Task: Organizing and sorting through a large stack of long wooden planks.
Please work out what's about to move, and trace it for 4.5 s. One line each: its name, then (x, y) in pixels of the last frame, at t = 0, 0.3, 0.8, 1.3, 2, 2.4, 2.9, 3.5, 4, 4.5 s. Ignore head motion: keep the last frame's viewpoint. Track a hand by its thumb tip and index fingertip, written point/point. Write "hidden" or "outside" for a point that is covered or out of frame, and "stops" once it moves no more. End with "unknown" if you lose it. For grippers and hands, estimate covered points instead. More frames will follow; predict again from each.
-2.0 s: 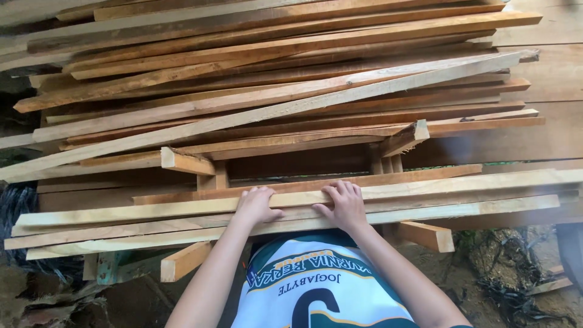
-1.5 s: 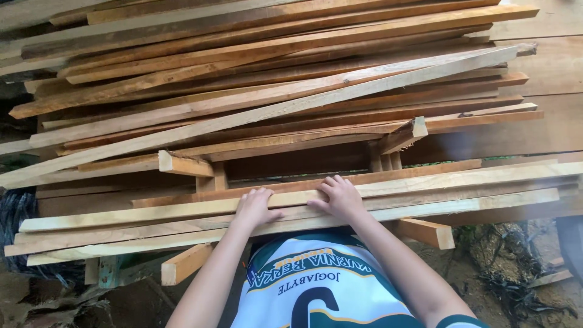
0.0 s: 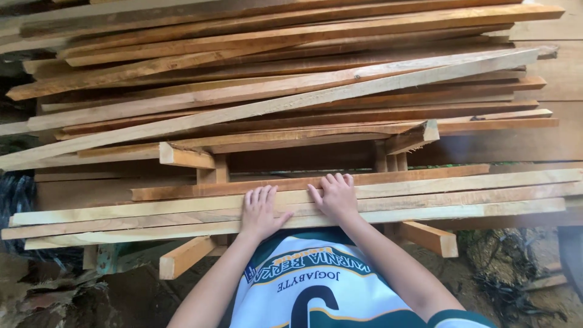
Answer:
long pale cream wooden plank: (282, 99) (282, 99) (282, 99) (282, 99) (282, 99) (285, 115) (301, 117) (300, 126) (295, 174) (292, 182)
left hand: (290, 215)/(276, 187) (294, 220)/(278, 188) (285, 228)/(283, 188) (281, 231)/(281, 190) (277, 152)/(272, 142) (252, 138)/(250, 116) (279, 131)/(282, 119) (263, 146)/(243, 133) (279, 190)/(262, 180) (278, 193)/(267, 182)
right hand: (309, 187)/(323, 190) (311, 188)/(321, 189) (305, 182)/(320, 177) (296, 188)/(323, 180) (304, 160)/(308, 159) (315, 125)/(319, 104) (308, 131)/(319, 115) (331, 138)/(345, 121) (316, 184)/(331, 176) (315, 188)/(323, 174)

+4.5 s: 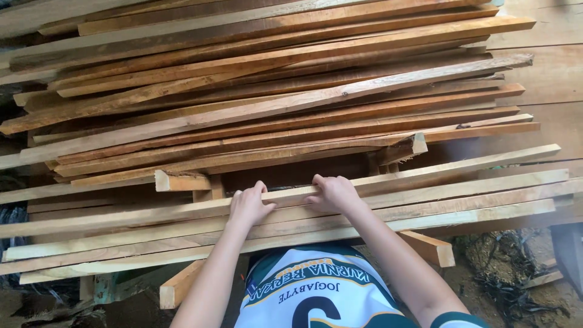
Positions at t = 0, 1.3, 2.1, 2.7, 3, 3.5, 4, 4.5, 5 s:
long pinkish plank with a rough bark end: (281, 104) (281, 104) (281, 104) (275, 111) (277, 121) (288, 187) (290, 198) stops
left hand: (274, 207)/(262, 197) (273, 202)/(268, 199) (270, 197)/(270, 200) (234, 138)/(223, 113) (231, 144)/(223, 129) (257, 208)/(248, 191) (290, 214)/(279, 196) stops
right hand: (310, 201)/(317, 186) (301, 201)/(310, 193) (298, 201)/(318, 194) (287, 127)/(294, 100) (303, 134)/(303, 112) (303, 190)/(321, 187) (301, 204)/(303, 187) stops

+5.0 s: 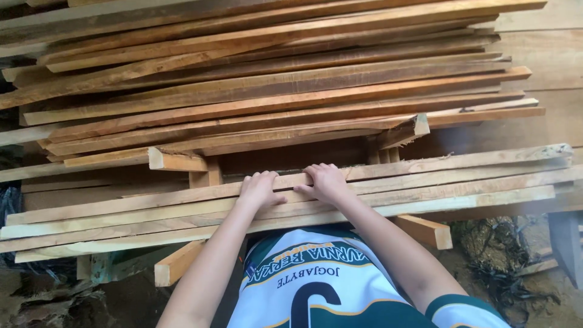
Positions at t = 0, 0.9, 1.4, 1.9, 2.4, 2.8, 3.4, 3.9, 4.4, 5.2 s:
left hand: (286, 200)/(276, 179) (292, 222)/(286, 197) (286, 228)/(287, 207) (287, 229)/(287, 206) (288, 229)/(287, 206) (288, 229)/(287, 206) (287, 229)/(287, 206) (287, 230)/(286, 206) (294, 215)/(285, 193) (278, 190)/(274, 174)

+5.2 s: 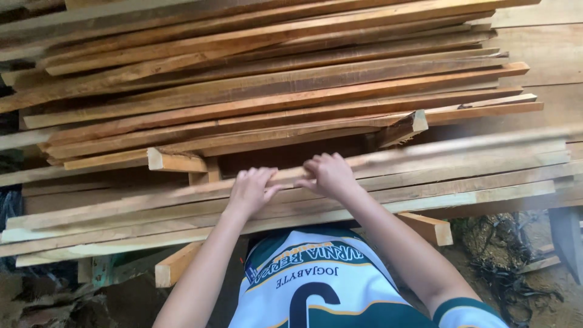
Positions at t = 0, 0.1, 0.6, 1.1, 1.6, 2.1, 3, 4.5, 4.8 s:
long pinkish plank with a rough bark end: (291, 174) (293, 188) (295, 210) (293, 198) (294, 200) (295, 198) (296, 203) (295, 170) (291, 171)
long pale yellow wooden plank: (291, 195) (291, 195) (291, 195) (291, 195) (291, 195) (291, 195) (294, 194) (285, 183) (285, 183)
left hand: (277, 188)/(274, 172) (280, 194)/(277, 183) (288, 219)/(282, 197) (278, 226)/(276, 205) (281, 227)/(278, 205) (280, 217)/(264, 187) (278, 218)/(269, 192) (272, 178)/(274, 170) (269, 182)/(268, 171)
right hand: (299, 185)/(307, 169) (299, 195)/(308, 180) (307, 206)/(316, 199) (301, 222)/(305, 189) (305, 214)/(305, 187) (305, 213)/(305, 183) (307, 214)/(306, 185) (303, 180)/(304, 170) (306, 175)/(309, 166)

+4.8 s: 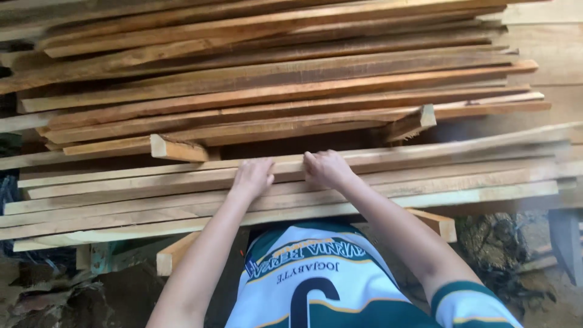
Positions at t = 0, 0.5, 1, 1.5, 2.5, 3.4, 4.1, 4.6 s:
long pinkish plank with a rough bark end: (293, 169) (294, 201) stops
long tan wooden plank: (294, 200) (294, 200) (291, 193) (297, 162) (294, 169) stops
left hand: (270, 179)/(270, 167) (272, 211)/(273, 197) (273, 207)/(276, 190) (275, 173)/(282, 157) (289, 221)/(281, 197) stops
right hand: (308, 173)/(312, 163) (308, 209)/(311, 194) (311, 203)/(306, 186) (313, 167)/(309, 156) (301, 208)/(304, 194) (301, 222)/(302, 191) (301, 184)/(305, 160) (301, 175)/(310, 166)

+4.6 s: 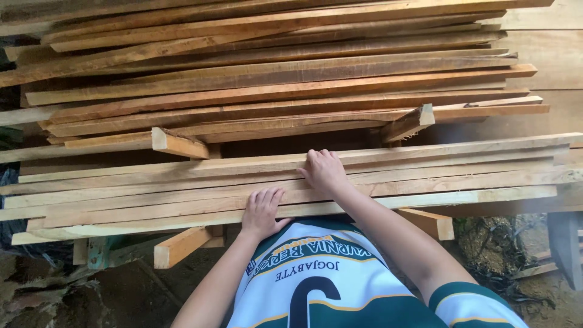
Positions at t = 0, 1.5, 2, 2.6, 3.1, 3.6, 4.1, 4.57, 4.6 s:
long tan wooden plank: (294, 164) (292, 179) (291, 183) (291, 177) stops
left hand: (289, 220)/(282, 190) (287, 199)/(275, 177) (288, 200)/(276, 181) (286, 197)/(276, 174) (286, 193)/(274, 165) (287, 197)/(273, 167) stops
right hand: (302, 171)/(312, 163) (304, 188)/(307, 175) (306, 194)/(308, 177) (300, 186)/(300, 171) (298, 188)/(300, 173) (298, 188)/(301, 172) (301, 188)/(305, 172) (295, 188)/(299, 171) (293, 187)/(298, 170)

